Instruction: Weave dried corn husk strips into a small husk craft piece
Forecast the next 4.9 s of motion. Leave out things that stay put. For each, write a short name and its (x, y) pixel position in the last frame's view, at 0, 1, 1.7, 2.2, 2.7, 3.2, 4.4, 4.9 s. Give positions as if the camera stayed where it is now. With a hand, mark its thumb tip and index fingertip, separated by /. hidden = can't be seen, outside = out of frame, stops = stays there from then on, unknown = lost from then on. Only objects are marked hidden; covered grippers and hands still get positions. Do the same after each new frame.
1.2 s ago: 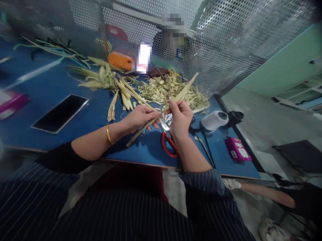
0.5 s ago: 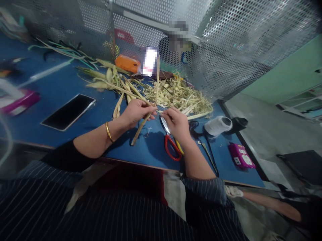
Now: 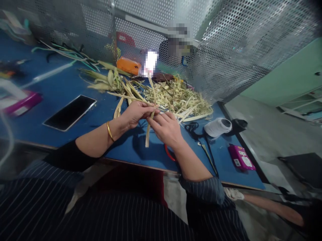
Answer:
pale dried corn husk strip piece: (154, 111) (156, 112) (158, 116) (155, 113) (160, 125) (151, 116) (157, 115) (155, 113)
left hand: (160, 109)/(158, 109) (156, 114)/(156, 116) (163, 117)/(160, 120) (156, 108)/(156, 110) (163, 131)/(160, 137) (156, 114)/(155, 115) (158, 114)/(161, 114) (159, 112)/(158, 111)
right hand: (153, 123)/(148, 120) (159, 115)/(158, 118) (163, 115)/(161, 115) (156, 121)/(158, 127) (158, 115)/(159, 117) (153, 127)/(153, 128) (164, 112)/(162, 116) (162, 113)/(161, 117)

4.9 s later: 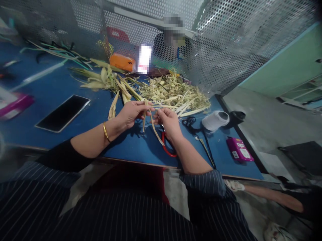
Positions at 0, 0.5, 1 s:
pale dried corn husk strip piece: (150, 109) (149, 109) (157, 113)
left hand: (153, 108)/(153, 107) (153, 109)/(153, 109) (161, 119)/(155, 123)

